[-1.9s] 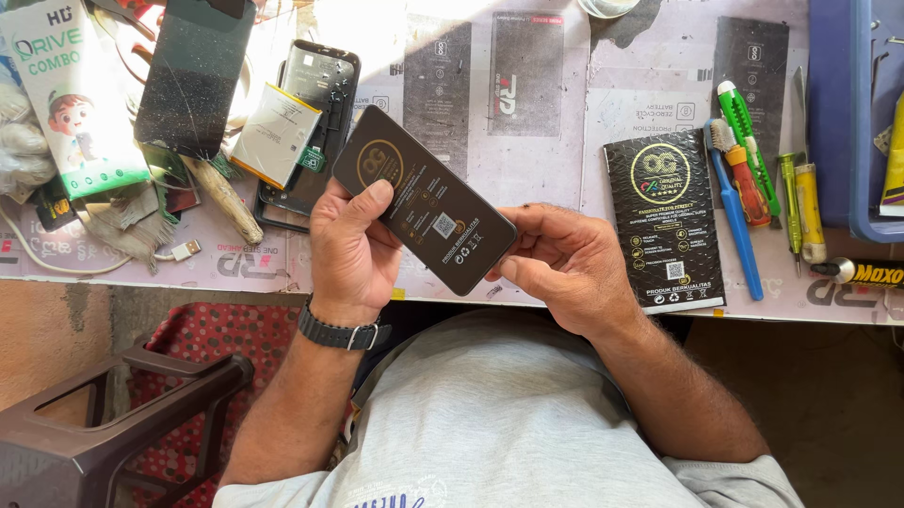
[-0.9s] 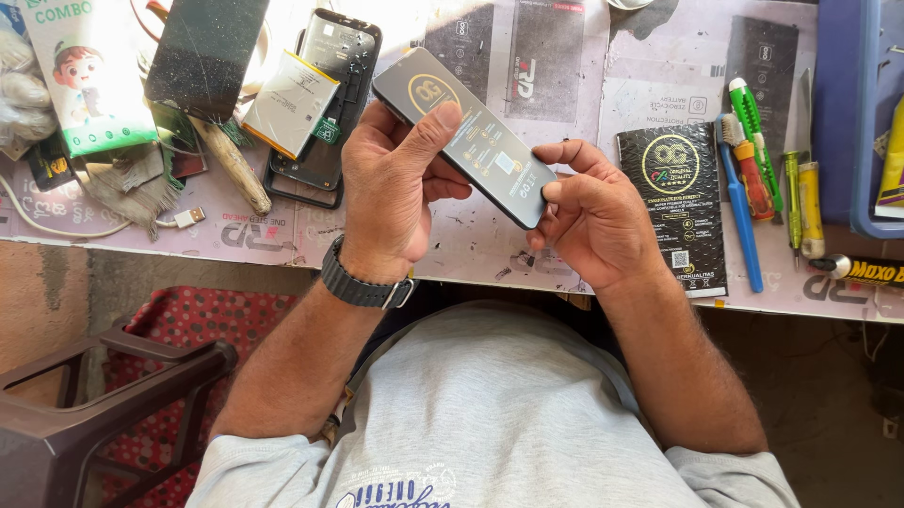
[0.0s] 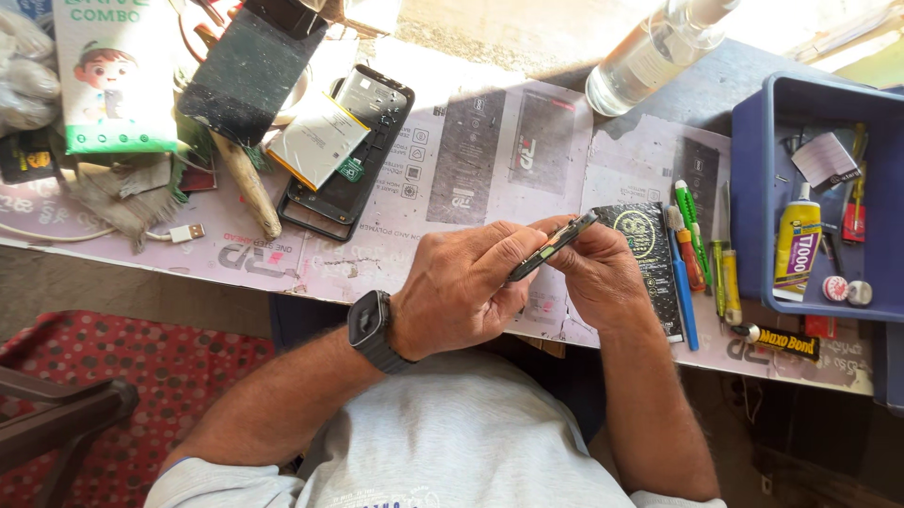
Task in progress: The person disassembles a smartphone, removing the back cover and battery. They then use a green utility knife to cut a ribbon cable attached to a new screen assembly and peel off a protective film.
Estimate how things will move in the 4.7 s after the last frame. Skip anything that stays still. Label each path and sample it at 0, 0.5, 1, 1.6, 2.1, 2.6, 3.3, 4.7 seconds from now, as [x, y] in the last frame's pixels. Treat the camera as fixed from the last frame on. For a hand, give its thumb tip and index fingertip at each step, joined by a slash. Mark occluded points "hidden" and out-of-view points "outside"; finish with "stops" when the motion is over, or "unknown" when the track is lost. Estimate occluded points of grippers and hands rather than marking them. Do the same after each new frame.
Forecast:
black smartphone with printed screen film: [549, 250] [561, 266] [577, 268] [582, 269] [578, 257] [553, 263] [554, 282] [534, 261]
left hand: [526, 271]/[543, 230] [524, 282]/[550, 249] [558, 304]/[558, 240] [563, 290]/[565, 263] [547, 273]/[548, 251] [542, 272]/[532, 253] [557, 320]/[546, 258] [530, 291]/[563, 188]
right hand: [553, 252]/[541, 235] [574, 273]/[569, 250] [596, 271]/[591, 251] [600, 277]/[594, 254] [592, 273]/[592, 227] [583, 263]/[569, 241] [578, 278]/[560, 262] [528, 292]/[530, 276]

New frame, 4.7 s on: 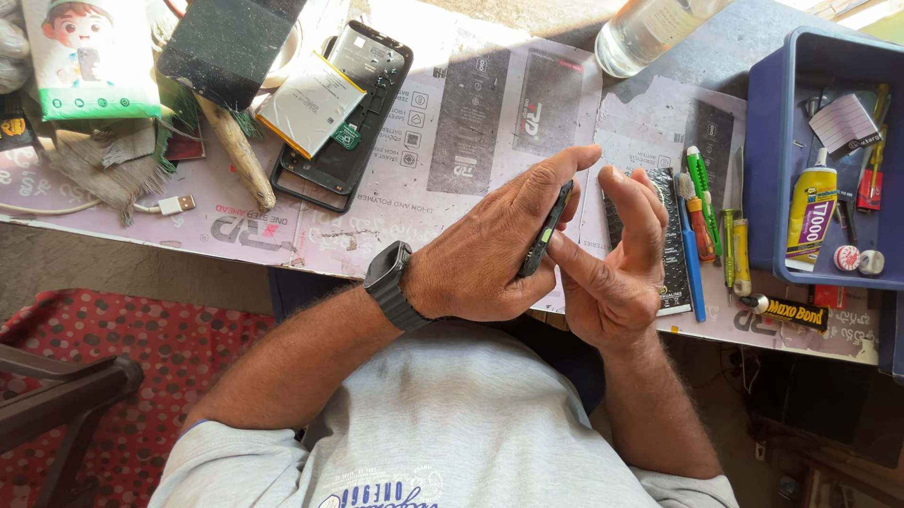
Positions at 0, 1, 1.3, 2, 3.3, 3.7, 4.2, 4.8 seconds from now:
black smartphone with printed screen film: [547, 230] [554, 251] [551, 266] [517, 246] [487, 242] [483, 243] [471, 235] [467, 207]
left hand: [541, 262]/[580, 153] [532, 281]/[606, 150] [519, 289]/[598, 169] [482, 249]/[518, 79] [465, 197]/[468, 178] [466, 242]/[476, 204] [455, 234]/[462, 199] [403, 164]/[411, 137]
right hand: [539, 262]/[543, 246] [575, 268]/[604, 210] [578, 275]/[575, 231] [555, 273]/[557, 196] [504, 266]/[500, 256] [501, 272]/[504, 256] [490, 270]/[498, 253] [511, 266]/[514, 236]

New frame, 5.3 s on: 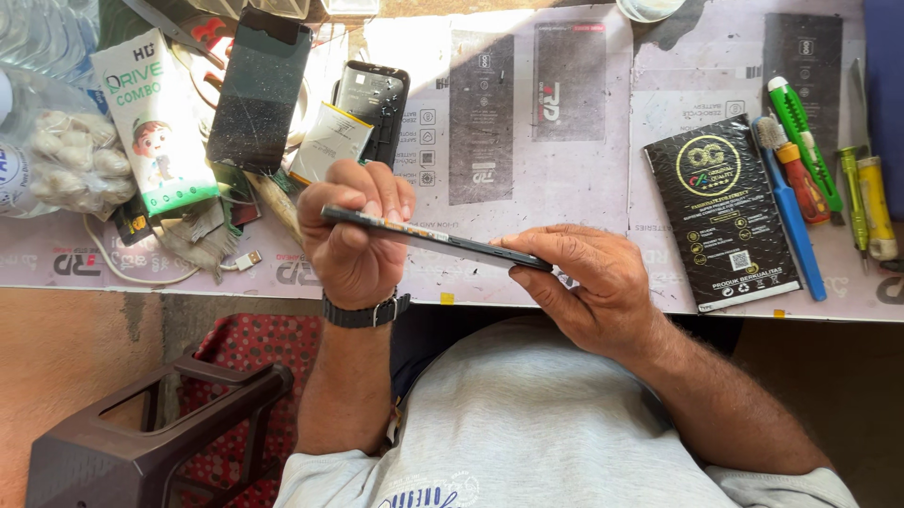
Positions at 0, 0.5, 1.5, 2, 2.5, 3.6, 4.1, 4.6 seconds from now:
black smartphone with printed screen film: [436, 240] [396, 274] [362, 303] [368, 297] [402, 249] [395, 233] [381, 231] [373, 236]
left hand: [351, 240]/[357, 206] [330, 300]/[311, 261] [294, 331]/[281, 300] [290, 306]/[283, 280] [328, 202]/[335, 194] [322, 199]/[331, 179] [289, 215]/[278, 206] [290, 238]/[275, 225]
right hand: [510, 276]/[506, 246] [480, 281]/[463, 259] [447, 302]/[433, 286] [445, 303]/[438, 283] [476, 307]/[458, 209] [459, 283]/[463, 260] [468, 258]/[467, 245] [466, 250]/[467, 233]

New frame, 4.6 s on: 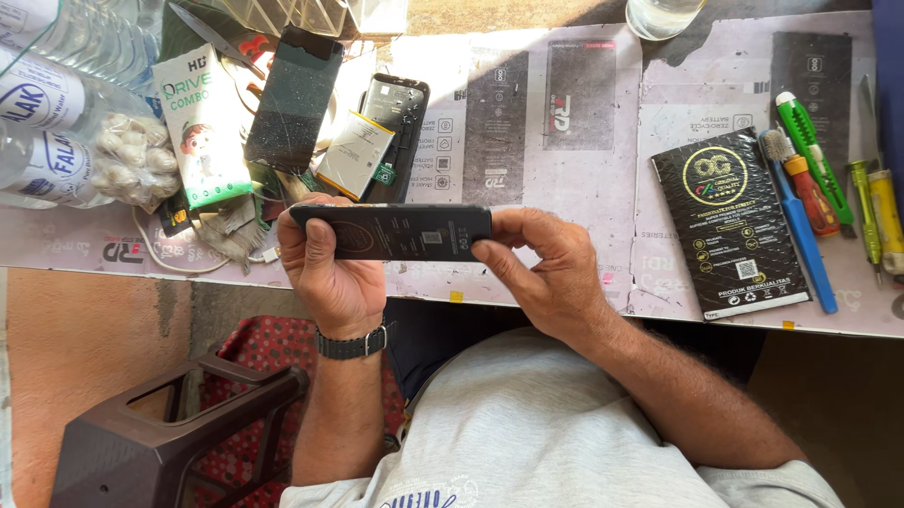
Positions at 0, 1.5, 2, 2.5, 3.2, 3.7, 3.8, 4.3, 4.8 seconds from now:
black smartphone with printed screen film: [393, 231] [435, 260] [437, 250] [450, 265] [462, 256] [439, 254] [438, 256] [427, 262] [390, 291]
left hand: [318, 230]/[305, 217] [407, 283]/[394, 251] [418, 266]/[398, 236] [448, 285]/[436, 250] [465, 253]/[438, 230] [392, 252]/[375, 235] [392, 254]/[375, 236] [385, 255]/[362, 242] [349, 277]/[328, 272]
right hand: [479, 248]/[481, 233] [489, 262]/[490, 245] [481, 272]/[496, 215] [479, 272]/[489, 247] [478, 257]/[489, 248] [487, 265]/[486, 250] [487, 267]/[486, 252] [489, 271]/[481, 247] [476, 291]/[457, 276]

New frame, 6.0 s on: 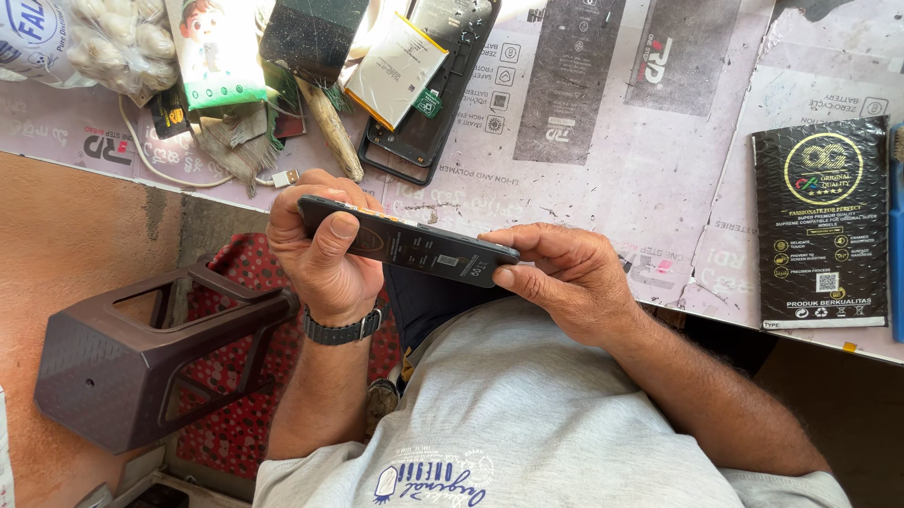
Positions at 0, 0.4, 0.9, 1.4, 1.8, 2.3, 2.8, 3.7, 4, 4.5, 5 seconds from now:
black smartphone with printed screen film: [407, 243] [414, 237] [512, 164] [548, 148] [571, 159] [623, 196] [618, 191] [594, 180] [606, 174] [654, 155] [668, 153]
left hand: [350, 219]/[335, 202] [355, 207]/[343, 197] [435, 112]/[466, 88] [532, 201]/[521, 42] [577, 209]/[571, 53] [592, 261]/[630, 128] [590, 260]/[626, 144] [538, 226]/[603, 145] [552, 219]/[605, 159] [605, 212]/[626, 163] [623, 207]/[635, 165]
right hand: [508, 276]/[486, 245] [507, 270]/[487, 237] [602, 196]/[597, 158] [599, 192]/[590, 158] [613, 209]/[645, 128] [610, 275]/[689, 121] [610, 266]/[705, 107] [641, 169]/[667, 127] [642, 171]/[690, 124] [641, 188]/[743, 86] [657, 178]/[751, 93]

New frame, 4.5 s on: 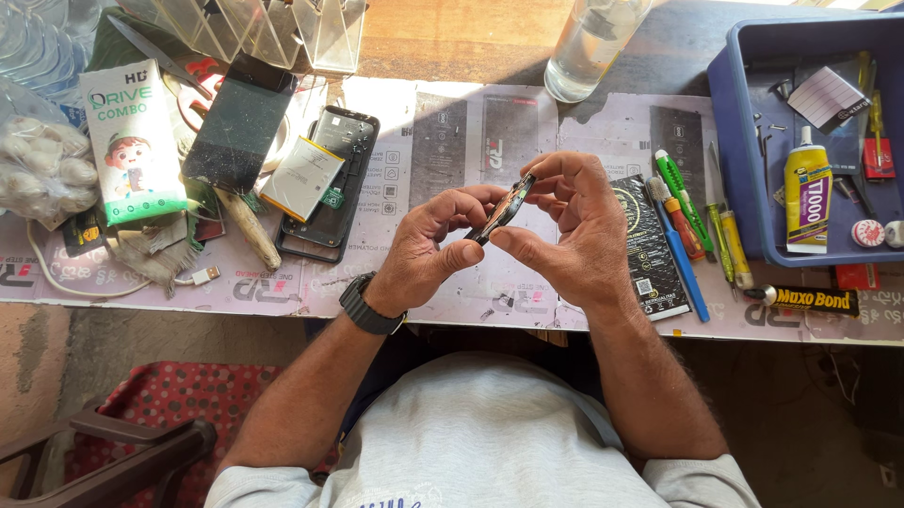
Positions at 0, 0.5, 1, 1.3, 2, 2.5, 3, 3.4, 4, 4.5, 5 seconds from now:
black smartphone with printed screen film: [499, 216] [506, 214] [498, 224] [493, 228] [497, 219] [501, 220] [490, 229] [484, 231] [470, 240] stops
left hand: [476, 254]/[485, 226] [485, 248]/[491, 227] [487, 247]/[502, 174] [510, 243]/[514, 186] [495, 231]/[518, 177] [498, 241]/[518, 187] [487, 254]/[510, 197] [473, 259]/[501, 210] [464, 267]/[492, 216] [459, 268]/[491, 218] [464, 259]/[492, 212]
right hand: [496, 238]/[535, 171] [505, 231]/[541, 174] [500, 243]/[538, 168] [495, 250]/[527, 184] [488, 246]/[519, 191] [492, 255]/[522, 199] [482, 263]/[509, 213] [472, 270]/[500, 215] [463, 276]/[484, 227] [466, 275]/[481, 227] [466, 270]/[481, 220]

